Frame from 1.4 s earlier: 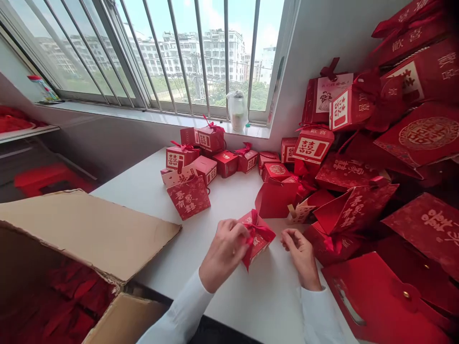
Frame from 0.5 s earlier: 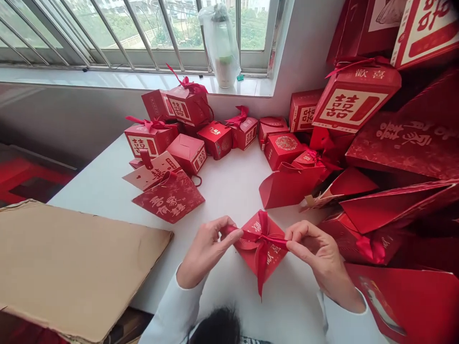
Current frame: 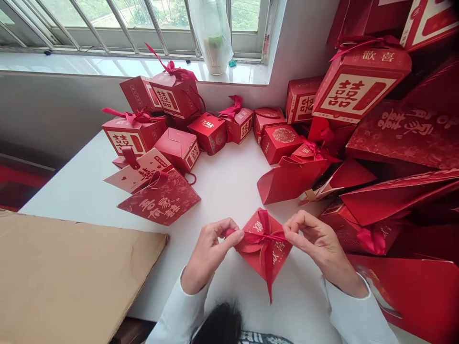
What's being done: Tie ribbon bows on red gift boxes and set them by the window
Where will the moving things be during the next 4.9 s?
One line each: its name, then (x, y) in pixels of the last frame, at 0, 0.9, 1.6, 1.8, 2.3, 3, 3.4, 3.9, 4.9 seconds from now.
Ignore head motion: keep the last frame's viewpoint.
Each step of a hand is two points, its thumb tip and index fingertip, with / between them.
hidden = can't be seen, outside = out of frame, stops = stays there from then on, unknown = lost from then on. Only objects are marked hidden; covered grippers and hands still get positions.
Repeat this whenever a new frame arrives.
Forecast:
square red gift box with petal top and ribbon bow: (264, 245) (263, 246) (265, 248) (265, 249) (264, 251) (263, 254) (262, 255) (262, 258) (262, 262)
left hand: (244, 231)/(238, 245) (239, 234)/(230, 248) (240, 237)/(226, 258) (236, 234)/(224, 259) (238, 239)/(228, 265) (236, 244)/(225, 270) (237, 250)/(226, 273) (236, 253)/(229, 277) (234, 232)/(234, 229)
right hand: (288, 233)/(296, 241) (282, 227)/(284, 218) (285, 220)/(287, 209) (286, 221)/(287, 209) (286, 221)/(287, 209) (291, 225)/(291, 216) (277, 230)/(281, 219) (273, 229)/(273, 216) (299, 258)/(289, 250)

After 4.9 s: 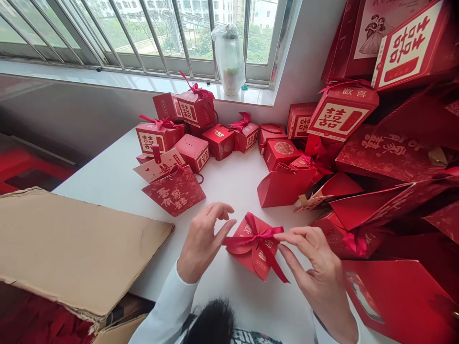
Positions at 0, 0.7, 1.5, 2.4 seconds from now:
left hand: (234, 219)/(234, 218) (245, 217)/(251, 219) (247, 216)/(248, 223) (239, 238)/(238, 237)
right hand: (286, 244)/(277, 236) (268, 246)/(253, 235) (268, 248)/(253, 236) (282, 276)/(285, 265)

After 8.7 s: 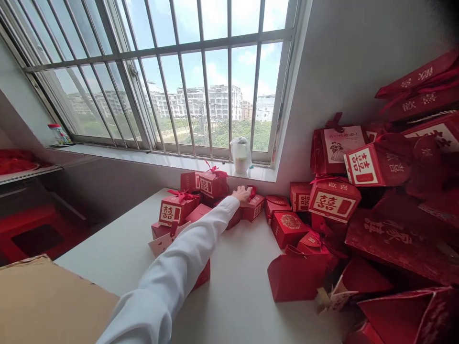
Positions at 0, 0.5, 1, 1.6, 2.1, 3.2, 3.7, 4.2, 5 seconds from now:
rectangular red gift box with gold characters and ribbon bow: (252, 206) (255, 200) (258, 301) outside outside outside outside outside outside
left hand: (253, 201)/(251, 193) (260, 199)/(250, 185) (255, 322)/(247, 233) outside/(263, 322) outside outside outside outside outside

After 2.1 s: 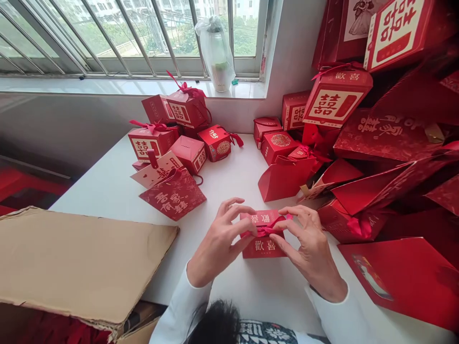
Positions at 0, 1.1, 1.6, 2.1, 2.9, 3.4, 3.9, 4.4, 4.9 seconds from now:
left hand: (250, 230)/(254, 238) (251, 231)/(250, 232) (246, 229)/(248, 227) (247, 229)/(247, 227) (249, 227)/(247, 237) (245, 223)/(245, 228) (243, 219)/(243, 219) (247, 221)/(248, 219) (246, 218)/(246, 215)
right hand: (276, 231)/(274, 231) (290, 237)/(291, 219) (294, 255)/(289, 236) (291, 243)/(298, 236) (285, 230)/(284, 229) (269, 233)/(265, 230) (274, 244)/(265, 241) (268, 239)/(260, 235) (262, 235)/(259, 232)

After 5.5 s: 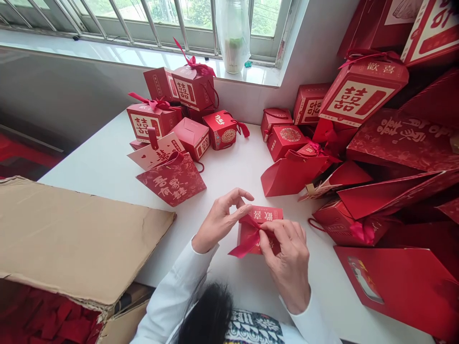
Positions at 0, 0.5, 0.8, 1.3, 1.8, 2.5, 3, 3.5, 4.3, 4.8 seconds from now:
left hand: (253, 204)/(253, 204) (263, 224)/(265, 222) (263, 230)/(269, 234) (266, 234)/(266, 241) (276, 240)/(273, 243) (270, 225)/(265, 224) (268, 220)/(272, 222) (267, 216)/(272, 217) (254, 212)/(256, 204) (245, 219)/(243, 228)
right hand: (265, 231)/(261, 230) (291, 225)/(288, 217) (284, 223)/(282, 224) (282, 211)/(277, 215) (281, 219)/(279, 224) (283, 211)/(285, 224) (285, 217)/(285, 210) (283, 220)/(283, 204) (275, 217)/(274, 213) (283, 217)/(282, 222)

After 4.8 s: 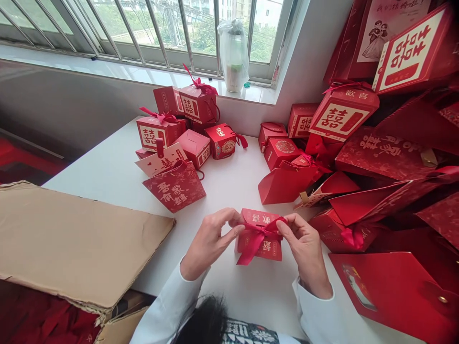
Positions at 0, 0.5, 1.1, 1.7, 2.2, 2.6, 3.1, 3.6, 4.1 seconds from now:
left hand: (243, 222)/(242, 232) (246, 220)/(245, 219) (260, 230)/(264, 235) (244, 219)/(241, 224) (245, 215)/(240, 219) (242, 212)/(238, 208) (251, 250)/(250, 249) (242, 252)/(237, 257) (236, 246)/(231, 248)
right hand: (279, 221)/(278, 227) (281, 221)/(280, 223) (283, 245)/(287, 228) (282, 236)/(289, 222) (278, 235)/(278, 238) (280, 235)/(282, 235) (286, 264)/(282, 250) (282, 265)/(287, 251) (275, 265)/(281, 248)

